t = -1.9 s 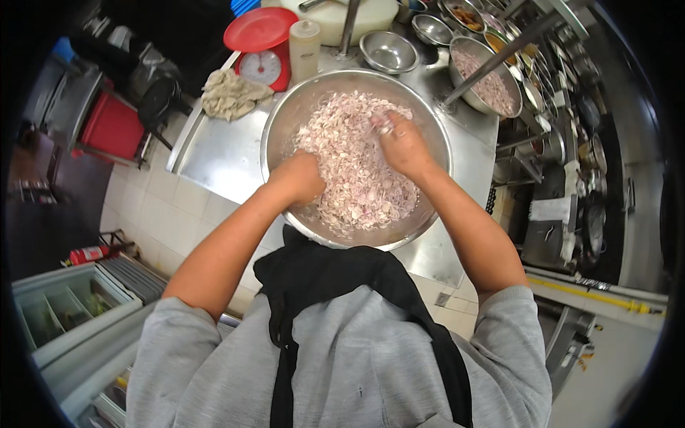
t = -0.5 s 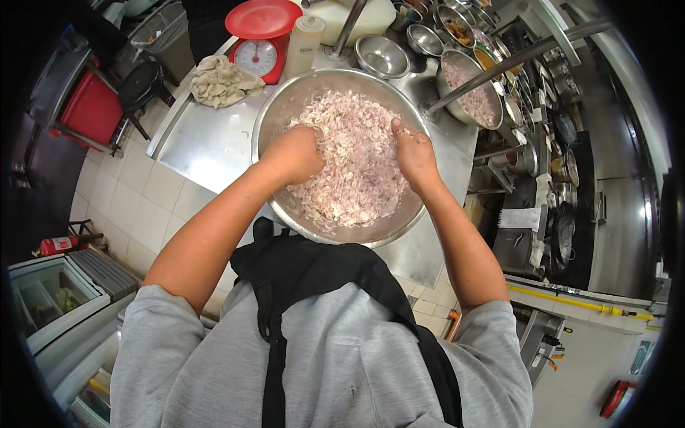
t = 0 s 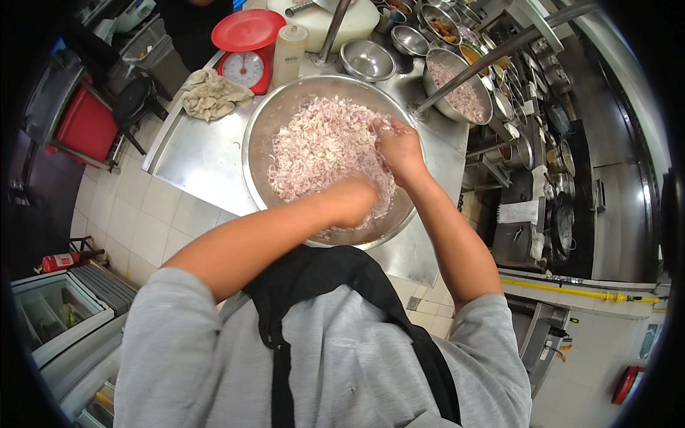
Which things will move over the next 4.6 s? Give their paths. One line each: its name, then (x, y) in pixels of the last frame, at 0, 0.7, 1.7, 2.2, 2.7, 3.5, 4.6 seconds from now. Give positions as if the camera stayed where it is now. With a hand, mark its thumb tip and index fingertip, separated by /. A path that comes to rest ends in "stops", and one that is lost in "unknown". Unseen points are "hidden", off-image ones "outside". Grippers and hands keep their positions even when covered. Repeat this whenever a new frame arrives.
large heap of sliced shallots: (326, 152) (338, 164) (338, 160) (337, 162) (334, 160) (333, 164) (338, 171)
left hand: (356, 213)/(371, 203) (336, 143)/(330, 138) (312, 160)/(322, 148) (344, 134)/(334, 127) (305, 147)/(305, 139) (302, 168)/(294, 163) (332, 146)/(325, 151)
right hand: (376, 125)/(373, 129) (366, 149)/(367, 146) (371, 154)/(377, 147) (352, 142)/(349, 126) (357, 146)/(361, 137) (351, 172)/(352, 162) (356, 154)/(344, 162)

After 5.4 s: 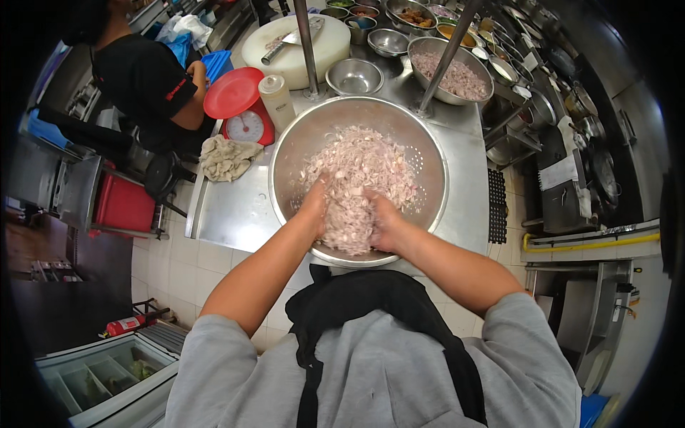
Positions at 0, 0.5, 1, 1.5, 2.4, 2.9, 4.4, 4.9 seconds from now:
left hand: (332, 172)/(356, 182) (332, 156)/(336, 155) (356, 164)/(347, 164) (380, 218)/(383, 201) (377, 201)/(364, 175) (369, 166)/(363, 150) (336, 151)/(329, 159) (327, 163)/(347, 174)
right hand: (361, 190)/(342, 198) (363, 179)/(374, 170) (376, 185)/(382, 187) (308, 171)/(307, 170) (378, 157)/(384, 148) (383, 173)/(384, 165) (358, 147)/(348, 136) (377, 169)/(377, 188)

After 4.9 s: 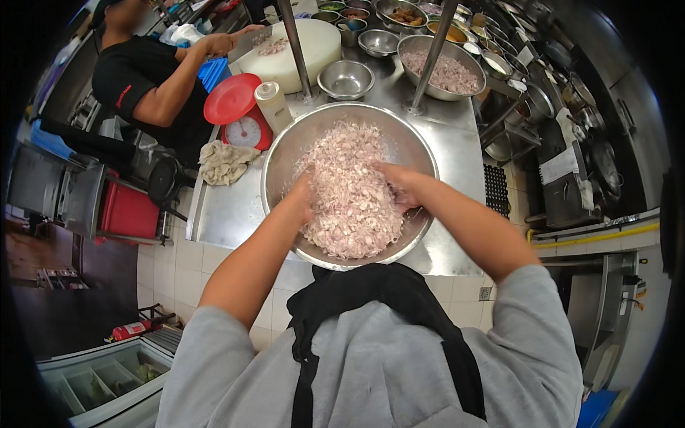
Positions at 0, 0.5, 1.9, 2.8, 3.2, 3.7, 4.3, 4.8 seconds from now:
large heap of sliced shallots: (350, 193) (344, 184) (346, 187) (347, 177) (346, 173) (350, 184) stops
left hand: (321, 163)/(341, 174) (330, 156)/(332, 153) (328, 180)/(316, 173) (363, 225)/(371, 193) (362, 229)/(366, 212) (364, 231)/(368, 212) (332, 187)/(339, 166) (323, 202)/(325, 189)
right hand: (369, 168)/(371, 186) (356, 153)/(362, 155) (370, 170)/(361, 161) (361, 134)/(364, 126) (304, 187)/(302, 182) (369, 164)/(365, 150) (370, 157)/(359, 134) (398, 197)/(381, 194)

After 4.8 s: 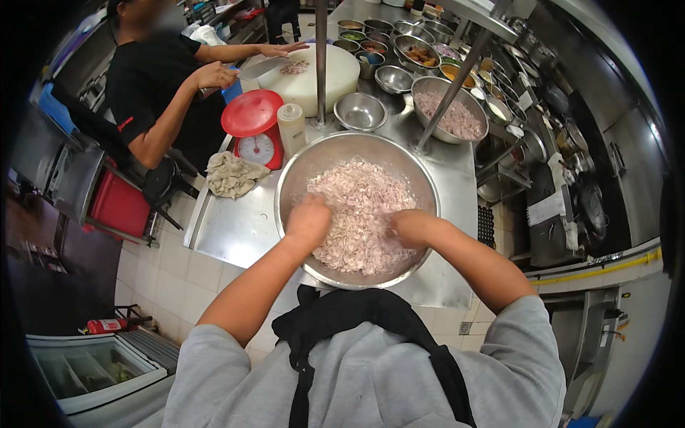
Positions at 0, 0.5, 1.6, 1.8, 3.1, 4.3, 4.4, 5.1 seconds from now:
left hand: (328, 228)/(332, 216) (318, 227)/(322, 222) (345, 157)/(350, 152) (317, 214)/(319, 202) (334, 224)/(338, 201) (327, 230)/(332, 211) (326, 229)/(333, 213) (330, 233)/(325, 233)
right hand: (400, 231)/(384, 226) (351, 216)/(341, 202) (371, 158)/(372, 153) (399, 216)/(402, 205) (392, 233)/(383, 214) (404, 232)/(403, 229) (400, 198)/(399, 197) (398, 177)/(403, 174)

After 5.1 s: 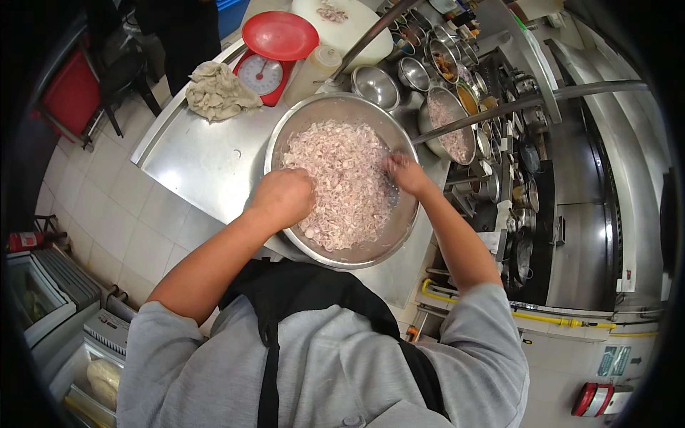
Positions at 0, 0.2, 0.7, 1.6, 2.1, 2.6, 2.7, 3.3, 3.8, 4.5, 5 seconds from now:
large heap of sliced shallots: (339, 183) (339, 188) (338, 187) (337, 192) (341, 184) (338, 193) (336, 193) (350, 199) (341, 200) (336, 195) (336, 195)
left hand: (308, 197)/(301, 195) (310, 199)/(302, 198) (310, 193)/(308, 189) (319, 169)/(328, 170) (304, 127)/(313, 126) (315, 162)/(321, 154) (312, 185)/(316, 176) (363, 161)/(368, 158) (331, 181)/(340, 181) (258, 177)/(246, 146) (236, 238)/(249, 226)
right hand: (383, 163)/(385, 161) (378, 222)/(379, 218) (374, 140)/(379, 143) (365, 219)/(358, 217) (301, 235)/(297, 225) (348, 192)/(344, 184) (350, 186)/(349, 168) (380, 212)/(372, 189) (389, 207)/(390, 195) (392, 214)/(392, 202) (426, 288)/(425, 284)

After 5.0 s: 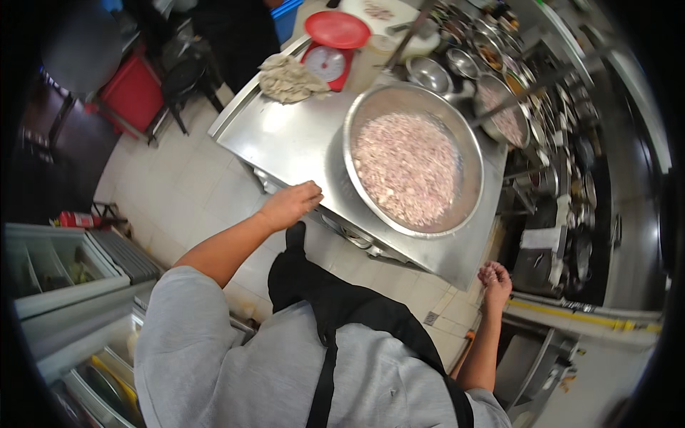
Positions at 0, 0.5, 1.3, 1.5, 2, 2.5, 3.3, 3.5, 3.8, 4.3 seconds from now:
small handful of sliced shallots: (378, 12) (378, 12) (378, 12) (378, 12) (378, 12) (381, 14) (343, 1) outside (415, 20) (431, 128)
left hand: (308, 207)/(321, 196) (364, 106)/(370, 99) (378, 177)/(384, 167) (378, 166)/(385, 159) outside outside/(347, 0) outside outside (408, 15)/(427, 20) (433, 118)/(445, 131)
right hand: (490, 269)/(488, 266) (431, 352)/(431, 355) (459, 244)/(457, 247) (475, 238)/(474, 240) (411, 6)/(412, 6) (368, 17)/(406, 24) outside outside (422, 19)/(432, 11) (441, 120)/(435, 119)

